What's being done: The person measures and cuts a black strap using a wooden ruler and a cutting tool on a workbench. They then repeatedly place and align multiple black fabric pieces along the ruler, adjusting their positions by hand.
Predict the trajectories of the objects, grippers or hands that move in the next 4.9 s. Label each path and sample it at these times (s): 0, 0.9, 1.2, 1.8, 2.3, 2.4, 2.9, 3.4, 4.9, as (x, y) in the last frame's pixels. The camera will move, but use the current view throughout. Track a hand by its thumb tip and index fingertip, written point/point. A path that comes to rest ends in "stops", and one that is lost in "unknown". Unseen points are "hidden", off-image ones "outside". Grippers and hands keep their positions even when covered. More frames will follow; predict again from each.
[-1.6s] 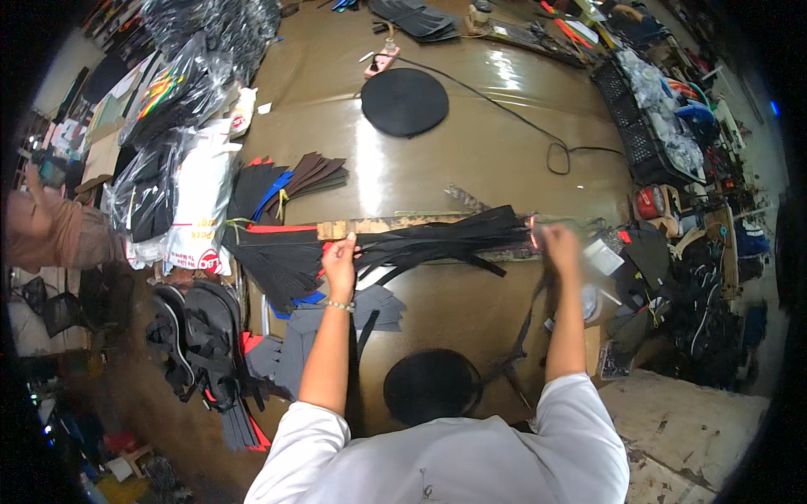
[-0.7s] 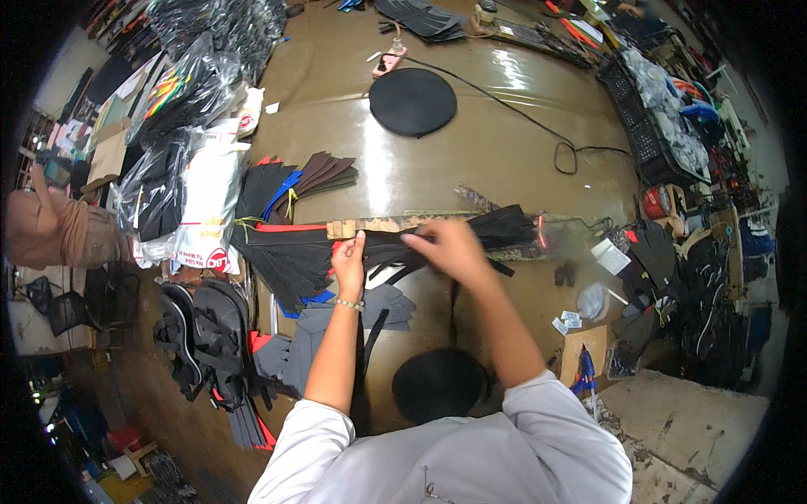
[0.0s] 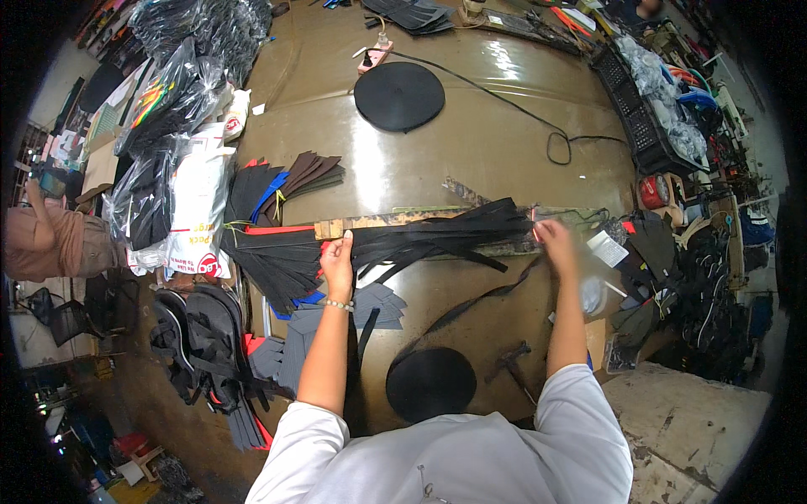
loose length of black webbing strap: (523, 271) (386, 244) (479, 279) (525, 238) (508, 294) (513, 296) (513, 315) (443, 282) (452, 231)
bunch of cut black strips: (439, 237) (442, 234) (436, 234) (442, 235) (440, 235) (437, 234) (387, 288) (367, 337) (377, 329)
left hand: (348, 235)/(351, 242) (349, 235)/(353, 243) (348, 234)/(351, 244) (348, 235)/(350, 245) (403, 265)/(380, 231) (410, 262)/(400, 227) (376, 321)/(363, 302) (348, 349)/(325, 323) (348, 231)/(352, 240)
right hand: (537, 226)/(536, 228) (365, 238)/(373, 225) (517, 293)/(515, 293) (537, 227)/(539, 229) (570, 284)/(573, 286) (565, 305)/(568, 307) (559, 322)/(561, 321) (386, 235)/(388, 232) (540, 223)/(545, 223)

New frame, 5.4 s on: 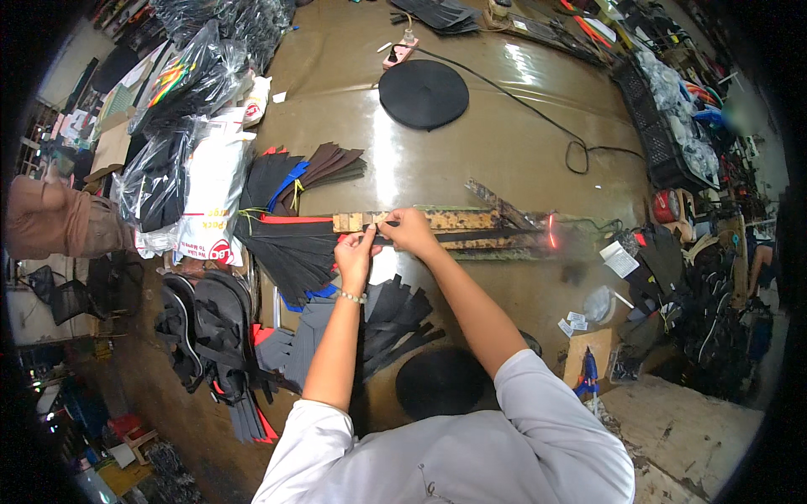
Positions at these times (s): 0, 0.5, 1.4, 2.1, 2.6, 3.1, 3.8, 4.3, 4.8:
loose length of black webbing strap: (393, 234) (511, 233) (383, 230) (504, 253) (498, 235) (504, 305) (511, 240) (485, 235) (375, 230)
bunch of cut black strips: (467, 236) (451, 238) stops
right hand: (379, 226)/(384, 231) (576, 239)/(576, 243) (378, 222)/(385, 222) (564, 264)/(565, 267) (552, 229)/(555, 233) (374, 227)/(379, 227) (573, 249)/(573, 255) (553, 231)/(554, 234) (379, 221)/(386, 221)

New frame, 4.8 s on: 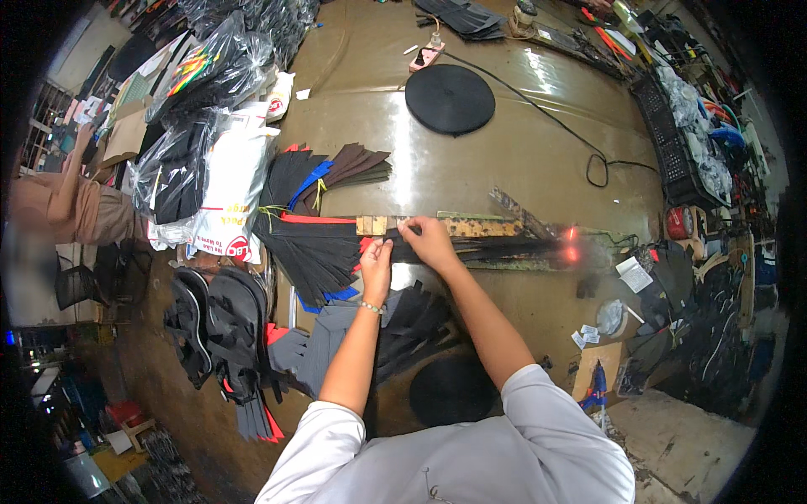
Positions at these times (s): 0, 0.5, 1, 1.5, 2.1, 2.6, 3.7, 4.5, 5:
loose length of black webbing strap: (397, 234) (496, 272) (543, 288) (488, 335) (477, 260) (528, 242) (428, 237) (548, 301) (410, 229)
right hand: (403, 226)/(409, 226) (532, 288)/(532, 284) (566, 244)/(564, 245) (455, 241)/(457, 238) (508, 273)/(510, 268) (572, 241)/(572, 241) (445, 245)/(458, 238) (574, 247)/(578, 250) (403, 228)/(407, 230)

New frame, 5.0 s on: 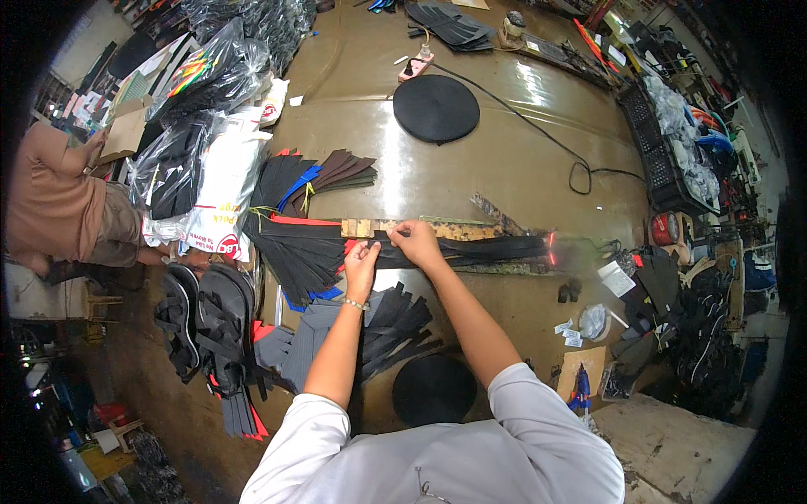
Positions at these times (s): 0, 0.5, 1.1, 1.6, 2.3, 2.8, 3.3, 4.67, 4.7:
loose length of black webbing strap: (393, 233) (458, 258) (529, 253) (393, 236) (532, 275) (518, 252) (464, 253) (522, 287) (522, 288)
bunch of cut black strips: (460, 251) (456, 249) (459, 248) (460, 250) (457, 250) (460, 248) (442, 252) (462, 250) (463, 250)
right hand: (386, 231)/(391, 234) (489, 267)/(492, 266) (552, 245)/(551, 248) (385, 234)/(391, 230) (549, 281)/(548, 280) (549, 251)/(550, 254) (459, 246)/(462, 244) (553, 249)/(553, 253) (553, 250)/(554, 254)

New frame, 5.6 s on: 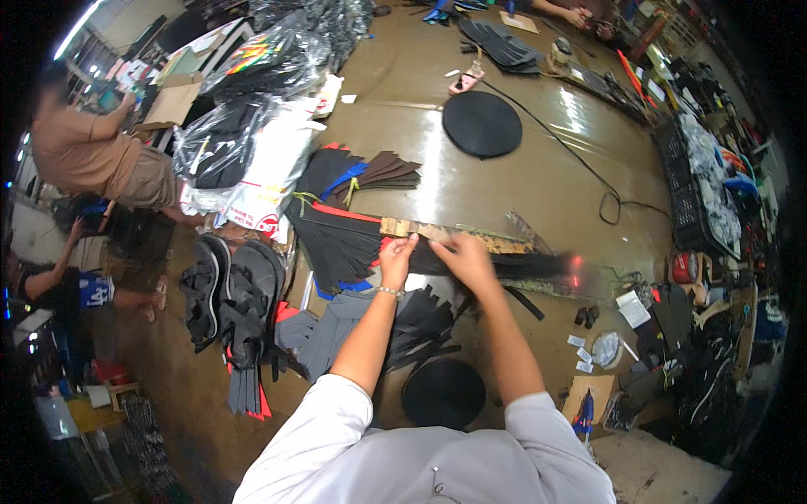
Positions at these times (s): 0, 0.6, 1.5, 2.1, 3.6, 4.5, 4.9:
loose length of black webbing strap: (464, 302) (568, 354) (518, 376) (537, 392) (421, 230) (506, 255) (498, 256)
bunch of cut black strips: (494, 265) (485, 261) (487, 258) (492, 252) (416, 326) stops
left hand: (414, 238)/(412, 242) (412, 237)/(410, 241) (418, 273)/(416, 245) (422, 257)/(415, 250) (408, 233)/(410, 240) (401, 231)/(404, 239) (407, 237)/(412, 244)
right hand: (439, 248)/(449, 250) (584, 275)/(585, 277) (514, 368)/(516, 368) (506, 401)/(507, 398) (415, 232)/(424, 235) (578, 271)/(579, 273) (573, 270)/(575, 270)

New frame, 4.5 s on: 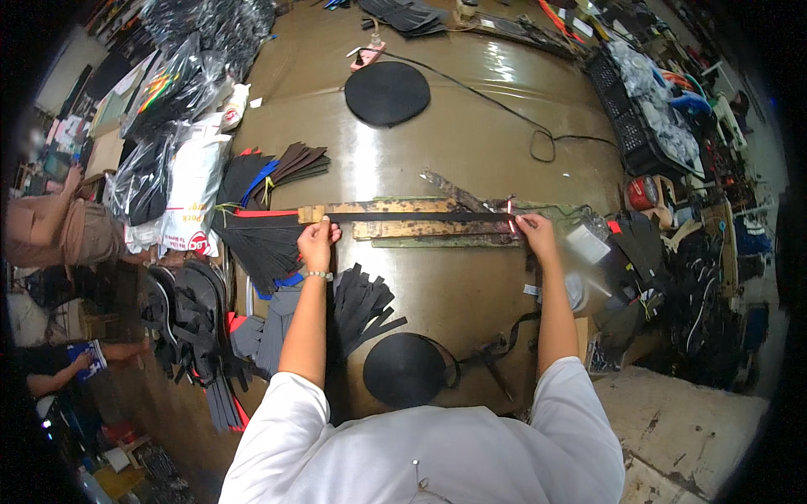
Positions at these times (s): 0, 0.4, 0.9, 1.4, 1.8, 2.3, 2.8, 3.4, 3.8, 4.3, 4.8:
loose length of black webbing strap: (435, 217) (424, 219) (400, 270) (421, 274) (460, 218) (482, 294) (396, 261) (446, 240) (437, 227) (400, 226) (359, 225)
bunch of cut black strips: hidden hidden (424, 223) (418, 219) (417, 221) (417, 220) (426, 227) (417, 226) (414, 221) (384, 230) (438, 226)
right hand: (520, 217)/(521, 219) (508, 216)/(511, 216) (347, 216)/(353, 212) (477, 322)/(469, 321) (528, 219)/(528, 224) (517, 220)/(521, 221) (352, 216)/(359, 216) (527, 261)/(527, 263) (528, 225)/(529, 228) (390, 223)/(393, 223) (368, 234)/(390, 237)

